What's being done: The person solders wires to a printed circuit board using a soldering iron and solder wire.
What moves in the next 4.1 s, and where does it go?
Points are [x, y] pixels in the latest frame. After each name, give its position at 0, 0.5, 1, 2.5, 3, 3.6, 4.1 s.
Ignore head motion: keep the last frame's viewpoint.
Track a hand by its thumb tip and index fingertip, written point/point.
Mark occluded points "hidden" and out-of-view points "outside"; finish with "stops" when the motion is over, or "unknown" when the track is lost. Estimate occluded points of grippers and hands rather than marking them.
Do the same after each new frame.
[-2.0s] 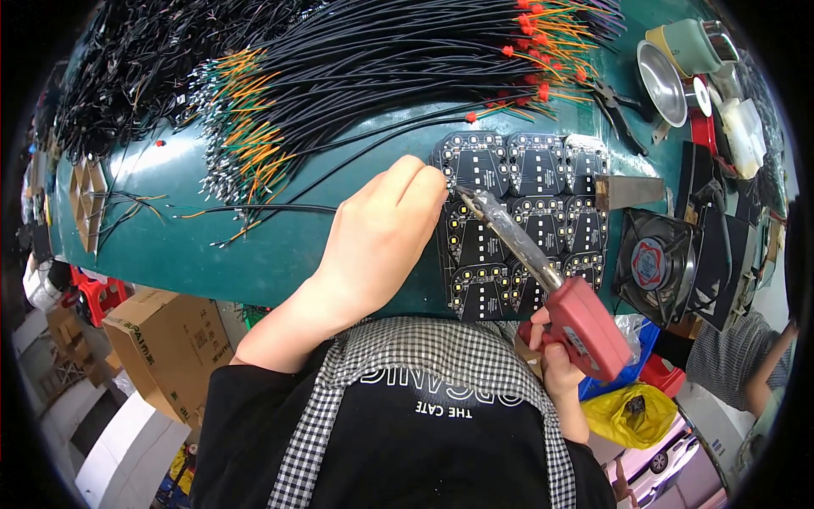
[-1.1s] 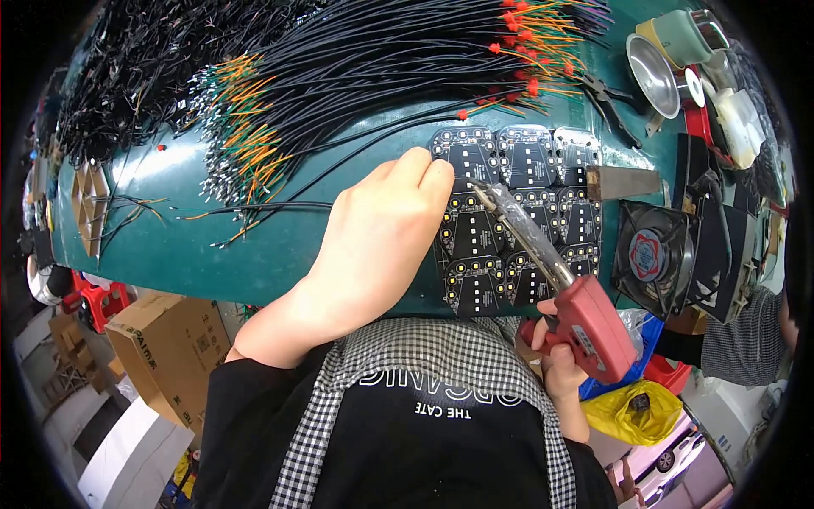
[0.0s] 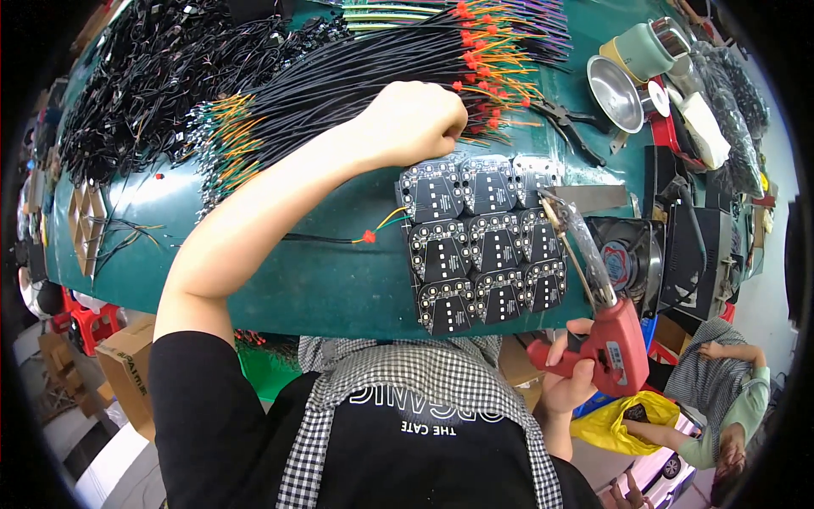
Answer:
red soldering gun: [610, 318] [590, 309] [562, 303] [557, 313] [567, 312] [597, 307] [611, 313]
black cable with red grommet: [448, 132] [311, 242] [331, 226] [346, 227] [348, 228] [366, 229] [366, 229]
black cable with red grommet: hidden hidden hidden hidden hidden [389, 120] [400, 135]
left hand: [449, 138]/[445, 132] [435, 219]/[451, 205] [436, 230]/[457, 206] [443, 232]/[463, 210] [445, 231]/[463, 213] [493, 122]/[503, 103] [517, 132]/[525, 122]
right hand: [587, 366]/[599, 312] [571, 358]/[574, 303] [545, 348]/[549, 302] [524, 353]/[546, 311] [545, 358]/[554, 306] [575, 352]/[583, 304] [591, 355]/[595, 307]

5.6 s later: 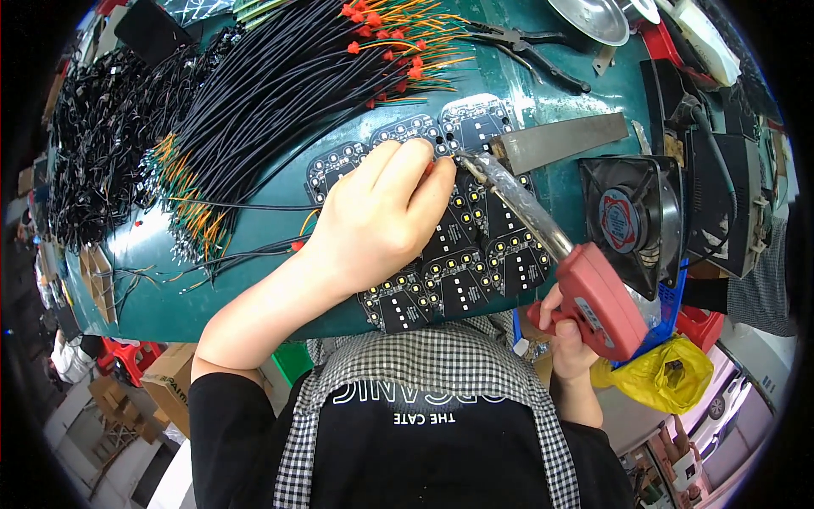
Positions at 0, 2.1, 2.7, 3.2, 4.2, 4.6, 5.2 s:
red soldering gun: [577, 267] [614, 286] [616, 298] [620, 325] [534, 324] [530, 326] [528, 319]
black cable with red grommet: hidden [262, 80] [260, 81] [257, 128] [261, 220] stops
left hand: [426, 188]/[445, 161] [385, 47]/[397, 30] [397, 38]/[400, 26] outside [363, 260]/[353, 256] stops
right hand: [562, 322]/[570, 264] [587, 347]/[588, 275] [586, 360]/[593, 294] [583, 378]/[605, 308] [514, 382]/[524, 308] [505, 383]/[519, 308] [495, 370]/[511, 310]

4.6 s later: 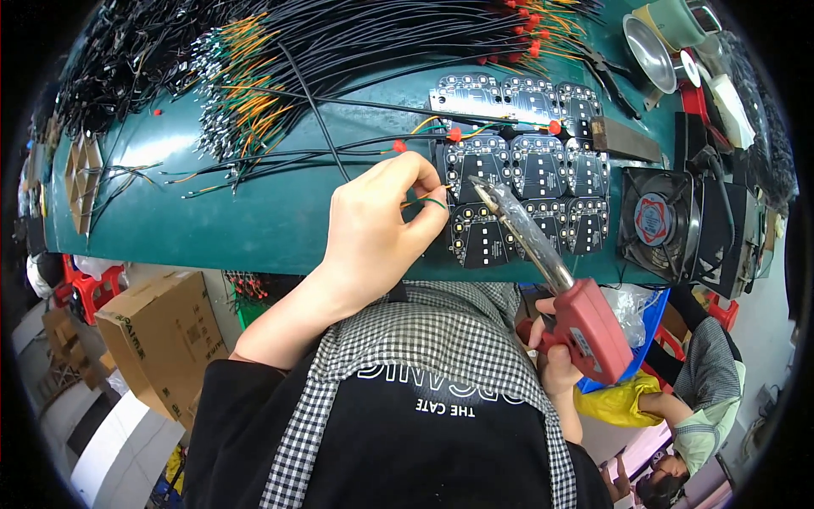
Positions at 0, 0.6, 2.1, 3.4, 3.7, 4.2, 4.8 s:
red soldering gun: [575, 302] [565, 300] [567, 309] [635, 302] [644, 314] [620, 314] [590, 306]
black cable with red grommet: hidden hidden hidden [395, 30] [422, 19] [396, 93] [396, 100]
left hand: [434, 198]/[426, 188] [435, 197]/[425, 190] [435, 206]/[423, 201] [527, 53]/[531, 37] [560, 53]/[560, 43] [464, 204]/[499, 184] [465, 218]/[499, 192]
right hand: [550, 355]/[559, 287] [530, 347]/[544, 293] [534, 354]/[550, 296] [610, 348]/[612, 291] [617, 354]/[626, 300] [597, 361]/[601, 302] [573, 354]/[570, 300]

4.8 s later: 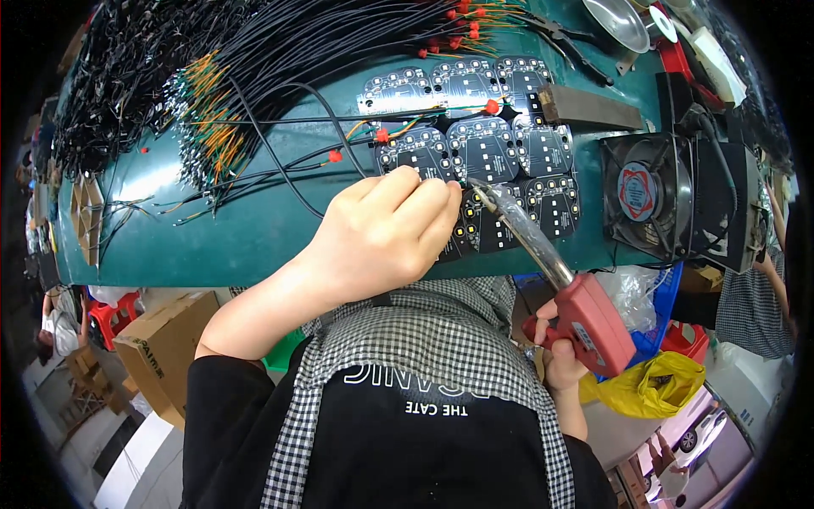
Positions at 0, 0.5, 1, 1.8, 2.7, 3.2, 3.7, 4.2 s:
red soldering gun: [576, 295] [568, 295] [567, 298] [576, 291] [573, 292] [619, 289] [629, 297] [638, 301]
black cable with red grommet: [331, 113] [329, 113] [332, 113] [323, 111] [321, 110] [348, 117] stops
black cable with red grommet: hidden hidden hidden hidden hidden hidden [367, 28] [330, 29]
left hand: [421, 217]/[450, 186] [422, 214]/[450, 186] [421, 214]/[447, 187] [427, 186]/[443, 172] [425, 193]/[442, 176] [455, 64]/[461, 50] [497, 34]/[495, 17] outside
right hand: [558, 349]/[557, 290] [528, 334]/[553, 293] [537, 346]/[560, 291] [547, 343]/[562, 278] [547, 341]/[558, 287] [593, 343]/[598, 275] [603, 346]/[609, 287] [609, 347]/[613, 291]

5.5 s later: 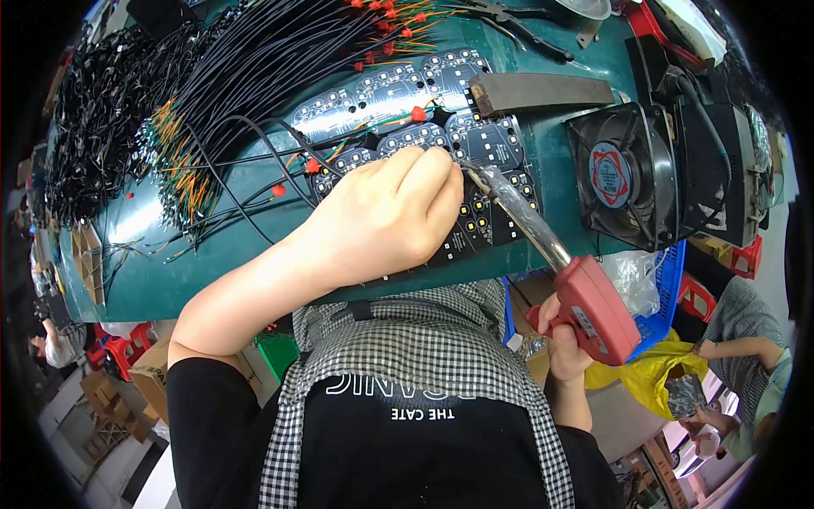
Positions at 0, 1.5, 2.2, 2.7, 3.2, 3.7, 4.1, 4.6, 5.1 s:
red soldering gun: [575, 279] [591, 281] [608, 281] [615, 298] [556, 319] [534, 321] [536, 315] [538, 326] [542, 325]
black cable with red grommet: [305, 145] [307, 143] [351, 142] stops
black cable with red grommet: hidden hidden [282, 58] [256, 47] [245, 233] [254, 250] [255, 249] [253, 253] [253, 257]
left hand: [425, 196]/[451, 167] [429, 207]/[454, 177] [415, 41]/[413, 19] outside [350, 268]/[352, 259] [372, 270]/[364, 262] [373, 265]/[365, 258] [372, 277]/[364, 271] [374, 280]/[371, 274]
right hand: [555, 329]/[568, 275] [569, 339]/[576, 275] [582, 337]/[595, 276] [585, 350]/[599, 289] [534, 376]/[534, 309] [508, 359]/[517, 325] [505, 358]/[520, 317] [515, 375]/[512, 328] [519, 375]/[524, 315]

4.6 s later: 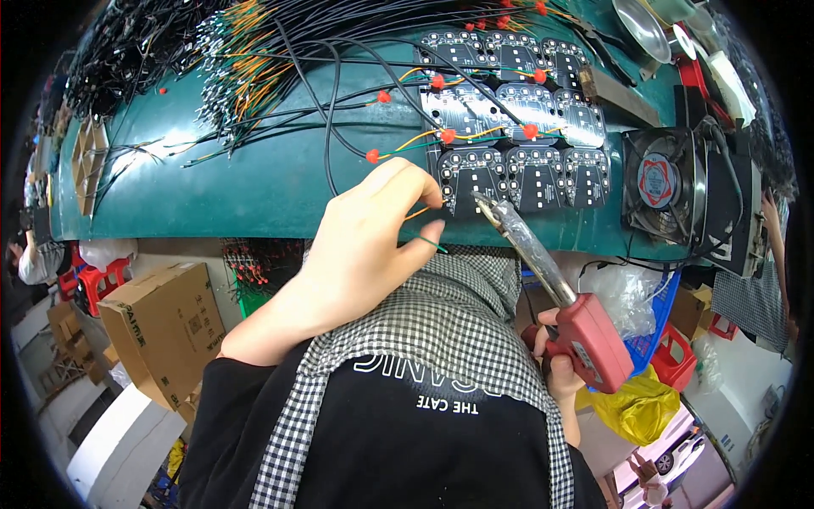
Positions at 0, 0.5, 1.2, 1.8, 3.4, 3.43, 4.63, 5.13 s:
red soldering gun: [577, 316] [578, 317] [566, 314] [567, 314] [648, 326] [649, 327] [587, 325] [581, 325]
black cable with red grommet: [327, 137] [317, 143] [322, 148] [319, 146] [309, 169] stops
black cable with red grommet: hidden hidden hidden hidden [522, 58] [495, 104] [363, 132] [362, 131]
left hand: [429, 224]/[425, 213] [429, 228]/[431, 219] [430, 224]/[432, 217] [434, 223]/[429, 214] [568, 24]/[567, 40] [544, 59]/[547, 65] [478, 206]/[489, 199] [476, 206]/[487, 202]
right hand: [554, 361]/[544, 317] [553, 363]/[556, 307] [532, 354]/[547, 310] [529, 350]/[548, 313] [618, 368]/[625, 312] [619, 369]/[625, 313] [557, 367]/[561, 318] [548, 367]/[563, 313]

